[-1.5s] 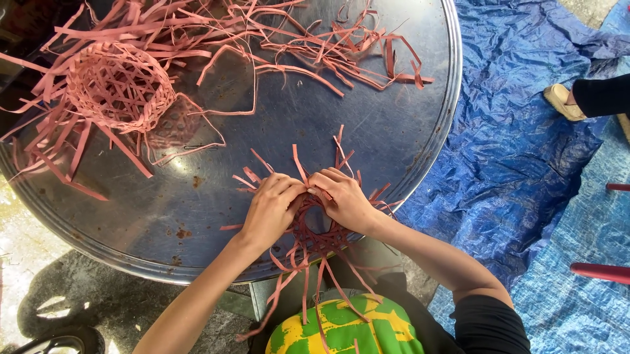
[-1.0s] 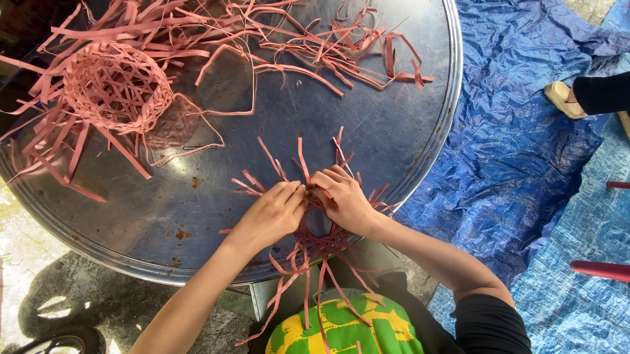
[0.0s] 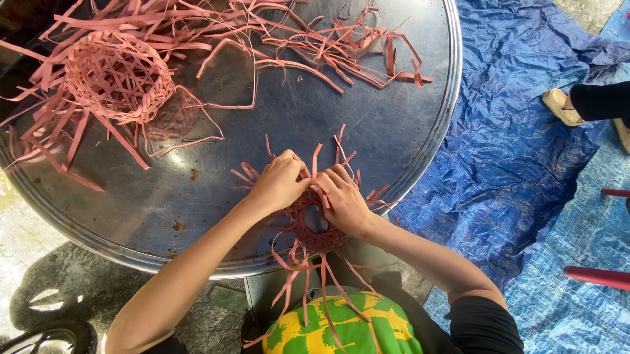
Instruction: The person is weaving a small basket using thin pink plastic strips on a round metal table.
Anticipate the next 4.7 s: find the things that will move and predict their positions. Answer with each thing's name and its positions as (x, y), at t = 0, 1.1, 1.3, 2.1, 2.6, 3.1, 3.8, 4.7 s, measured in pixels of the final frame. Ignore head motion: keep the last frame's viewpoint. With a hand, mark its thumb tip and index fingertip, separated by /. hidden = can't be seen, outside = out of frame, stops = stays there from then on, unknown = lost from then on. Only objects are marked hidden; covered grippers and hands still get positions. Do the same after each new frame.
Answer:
unfinished pink woven basket base: (316, 219) (315, 218) (316, 218) (310, 216) (305, 217) (306, 218) (308, 211) (307, 209)
left hand: (309, 184)/(305, 185) (304, 184)/(305, 179) (306, 183)/(307, 181) (313, 174)/(309, 174) (309, 180)/(310, 181) (296, 185)/(300, 189) (284, 197)/(282, 181) (289, 180)/(286, 186)
right hand: (312, 186)/(316, 191) (314, 184)/(307, 182) (324, 183)/(319, 172) (312, 184)/(307, 186) (310, 184)/(305, 188) (311, 185)/(311, 180) (331, 169)/(342, 161) (307, 182)/(302, 182)

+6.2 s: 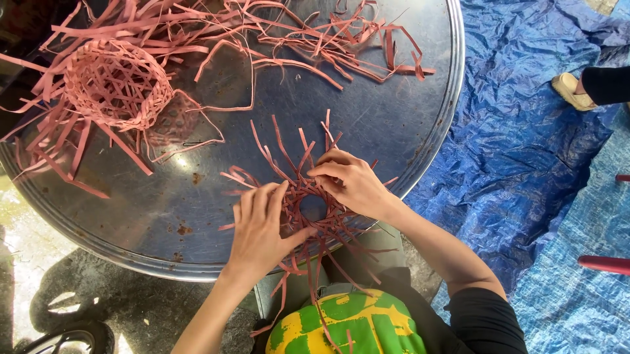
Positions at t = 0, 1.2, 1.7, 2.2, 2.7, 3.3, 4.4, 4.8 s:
unfinished pink woven basket base: (313, 207) (304, 203) (304, 201) (306, 207) (302, 213) stops
left hand: (313, 231)/(288, 186) (293, 225)/(288, 184) (294, 225)/(279, 177) (294, 229)/(290, 184) (288, 177)/(285, 172) (293, 184)/(285, 185) (290, 213)/(286, 187) (290, 209)/(290, 188)
right hand: (319, 177)/(308, 176) (326, 183)/(318, 179) (326, 181)/(317, 175) (310, 176)/(306, 175) (301, 182)/(298, 181) (296, 185)/(299, 184) (300, 185)/(298, 182) (306, 188)/(300, 185)

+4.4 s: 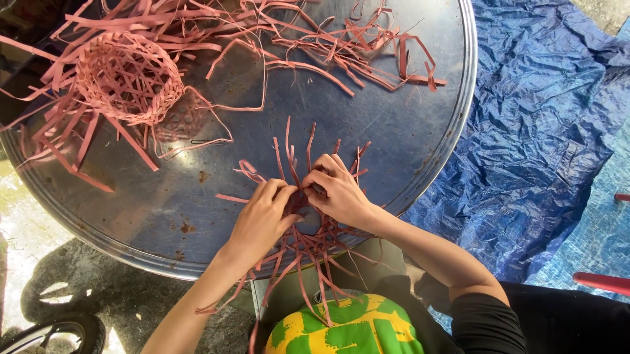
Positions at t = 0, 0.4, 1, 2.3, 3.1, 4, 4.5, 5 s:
unfinished pink woven basket base: (309, 220) (309, 221) (309, 223) (310, 224) (310, 222) (311, 224) (314, 222) (305, 196)
left hand: (296, 217)/(294, 191) (296, 213)/(297, 192) (298, 214)/(300, 193) (298, 212)/(298, 197) (260, 201)/(272, 196) (282, 190)/(286, 185) (287, 200)/(289, 197) (280, 164)/(284, 166)
right hand: (308, 190)/(306, 187) (314, 193)/(308, 190) (314, 192)/(310, 193) (314, 193)/(311, 193) (300, 196)/(293, 192) (299, 196)/(302, 199) (301, 191)/(305, 189) (294, 168)/(293, 165)

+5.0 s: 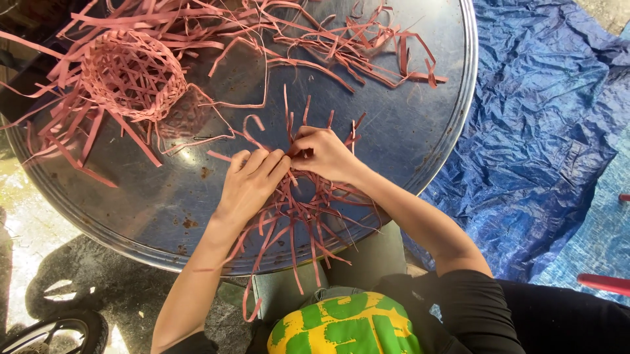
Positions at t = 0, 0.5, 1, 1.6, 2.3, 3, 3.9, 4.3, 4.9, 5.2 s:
unfinished pink woven basket base: (303, 190) (299, 183) (299, 189) (291, 187) (289, 190) (279, 182) (280, 164) stops
left hand: (279, 158)/(282, 160) (277, 161)/(283, 157) (280, 162)/(275, 159) (275, 160)/(268, 151) (274, 165)/(280, 163) (265, 145)/(259, 145) (248, 144)/(227, 139) (262, 143)/(262, 129) (265, 153)/(264, 138) (261, 151)/(258, 143)
right hand: (293, 162)/(292, 160) (286, 157)/(290, 152) (284, 163)/(286, 157) (284, 157)/(285, 156) (283, 159)/(287, 159) (302, 148)/(301, 147) (288, 144)/(282, 142) (286, 137)/(283, 135) (288, 134)/(279, 129) (279, 144)/(277, 137)

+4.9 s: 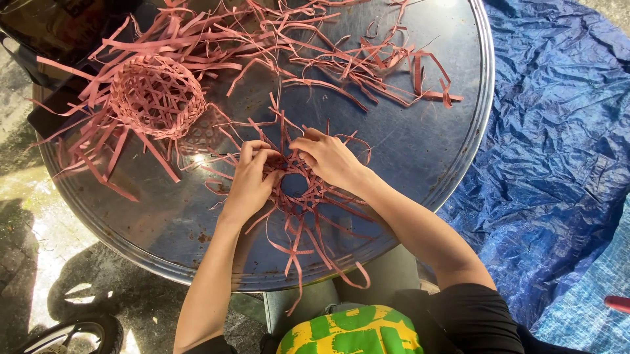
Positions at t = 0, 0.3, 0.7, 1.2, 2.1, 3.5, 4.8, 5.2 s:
unfinished pink woven basket base: (293, 185) (294, 184) (294, 186) (296, 186) (296, 188) (276, 170) (281, 173) (293, 174)
left hand: (280, 172)/(279, 157) (275, 170)/(273, 162) (275, 171)/(275, 167) (270, 173)/(273, 167) (266, 179)/(275, 172) (266, 154)/(250, 142) (257, 155)/(266, 146) (276, 163)/(268, 161)
right hand: (302, 154)/(293, 149) (294, 163)/(291, 157) (296, 161)/(297, 162) (296, 163)/(297, 159) (296, 161)/(295, 161) (308, 135)/(303, 136) (294, 155)/(299, 155) (299, 150)/(306, 149)

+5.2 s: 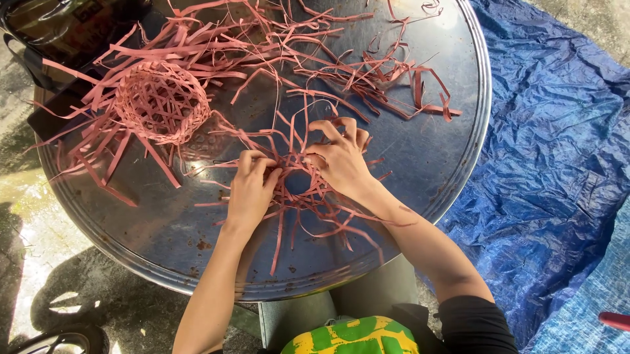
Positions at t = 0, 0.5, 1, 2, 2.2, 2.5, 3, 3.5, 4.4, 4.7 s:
left hand: (280, 170)/(272, 168) (279, 174)/(278, 171) (276, 176)/(278, 173) (292, 191)/(280, 172) (292, 189)/(280, 172) (289, 182)/(282, 171) (285, 182)/(280, 166) (284, 181)/(289, 167) (268, 168)/(268, 141) (274, 168)/(274, 157)
right hand: (304, 158)/(310, 157) (294, 161)/(292, 162) (295, 158)/(293, 162) (300, 159)/(294, 161) (301, 156)/(295, 156) (301, 155)/(296, 156) (298, 164)/(298, 163) (305, 150)/(302, 151) (316, 149)/(320, 137) (307, 159)/(313, 148)

